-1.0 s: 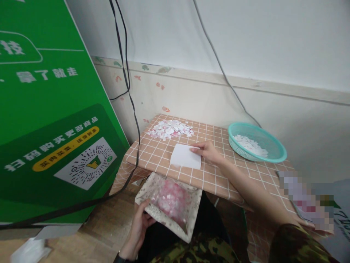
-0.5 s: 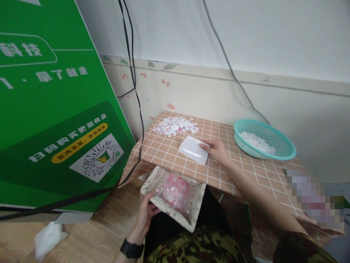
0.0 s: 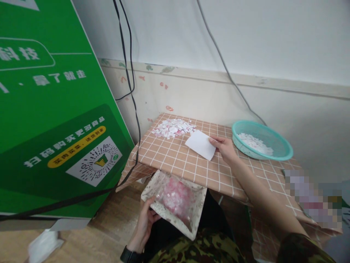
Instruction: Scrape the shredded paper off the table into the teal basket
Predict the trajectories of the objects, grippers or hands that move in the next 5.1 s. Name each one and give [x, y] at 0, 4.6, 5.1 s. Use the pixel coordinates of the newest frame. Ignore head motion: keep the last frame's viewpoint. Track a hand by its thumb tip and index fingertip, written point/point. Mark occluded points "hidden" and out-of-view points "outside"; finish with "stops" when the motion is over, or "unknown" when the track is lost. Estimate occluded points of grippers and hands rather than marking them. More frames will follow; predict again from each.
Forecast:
white plastic scraper: [201, 145] hidden [205, 138]

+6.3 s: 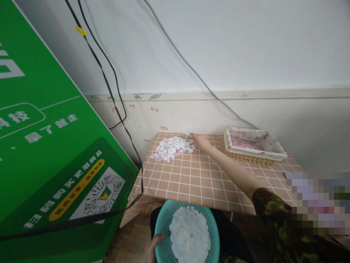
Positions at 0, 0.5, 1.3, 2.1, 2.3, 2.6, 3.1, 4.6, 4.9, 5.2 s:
white plastic scraper: [189, 135] [189, 148] [180, 161] [165, 133] [168, 138] [174, 140] [161, 140] [161, 163] [174, 154] [179, 170]
teal plastic basket: [188, 234] [187, 236] [187, 238] [187, 228] [187, 228] [187, 230] [187, 232] [188, 237] [187, 239] [188, 241]
pile of shredded paper: [172, 148] [172, 149] [171, 151] [173, 152] [174, 153] [174, 154] [176, 154] [178, 150] [179, 156] [175, 151]
right hand: [195, 141]/[191, 135] [200, 152]/[194, 147] [191, 160]/[184, 156] [168, 134]/[166, 133] [172, 137]/[169, 137] [179, 139]/[176, 139] [166, 137]/[162, 136] [164, 160]/[162, 159] [177, 150]/[175, 148] [184, 167]/[180, 166]

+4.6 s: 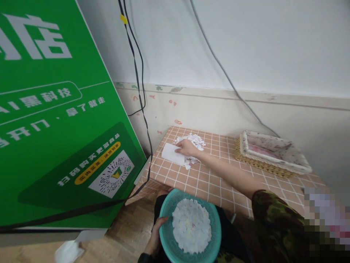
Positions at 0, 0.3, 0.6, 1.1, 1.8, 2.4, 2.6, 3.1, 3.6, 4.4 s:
white plastic scraper: [173, 153] [187, 147] [191, 163] [194, 143] [216, 153] [216, 161] [216, 158] [211, 166] [220, 162] [213, 165]
pile of shredded paper: [191, 145] [191, 151] [189, 145] [191, 150] [192, 148] [194, 150] stops
left hand: [166, 216]/[170, 216] [166, 216]/[171, 216] [167, 216]/[173, 216] [167, 217]/[173, 216] [169, 233]/[171, 220] [172, 229]/[175, 224] [174, 227]/[178, 224] [171, 225]/[174, 220] [169, 223]/[172, 217] [171, 225]/[175, 220]
right hand: [177, 151]/[175, 150] [191, 144]/[189, 142] [197, 160]/[192, 159] [198, 141]/[195, 140] [221, 155]/[220, 149] [221, 161]/[223, 165] [222, 159]/[222, 162] [219, 166]/[220, 168] [225, 161]/[229, 165] [220, 167]/[223, 169]

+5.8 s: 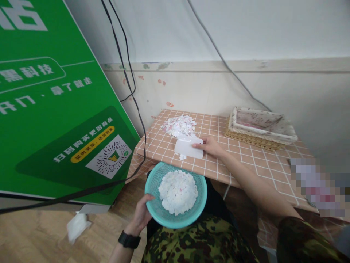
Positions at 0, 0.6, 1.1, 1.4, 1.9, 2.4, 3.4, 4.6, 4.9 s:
white plastic scraper: [189, 148] [205, 133] [195, 134] [190, 134] [192, 135] [193, 135] [193, 139] [187, 141] [187, 141]
left hand: [155, 196]/[161, 188] [155, 194]/[157, 191] [155, 197]/[158, 195] [155, 196]/[159, 193] [159, 194]/[163, 192] [161, 194]/[165, 192] [156, 194]/[159, 192] [151, 190]/[155, 188] [152, 190]/[155, 188]
right hand: [194, 146]/[195, 148] [213, 126]/[215, 133] [202, 128]/[207, 136] [196, 127]/[199, 133] [197, 127]/[200, 134] [198, 127]/[202, 134] [196, 132]/[199, 138] [192, 138]/[194, 143] [193, 137]/[193, 141]

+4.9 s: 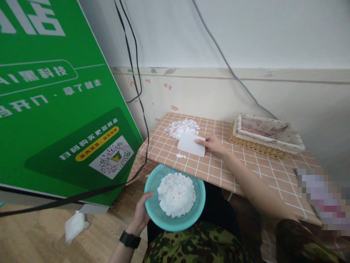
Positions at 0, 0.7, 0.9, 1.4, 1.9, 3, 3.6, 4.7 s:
white plastic scraper: [191, 145] [203, 138] [202, 139] [201, 140] [200, 139] [200, 141] [204, 141] [197, 144]
right hand: [198, 141]/[197, 145] [209, 131]/[211, 137] [207, 133]/[210, 139] [207, 133]/[207, 138] [206, 133]/[209, 138] [206, 134]/[208, 139] [207, 134]/[209, 139] [201, 137]/[203, 142]

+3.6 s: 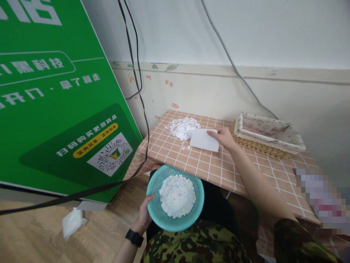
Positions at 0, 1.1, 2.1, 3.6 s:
white plastic scraper: [205, 140] [198, 143] [196, 142] [191, 141]
right hand: [208, 132]/[210, 138] [203, 135]/[204, 141] [201, 136]/[203, 142] [197, 137]/[199, 143]

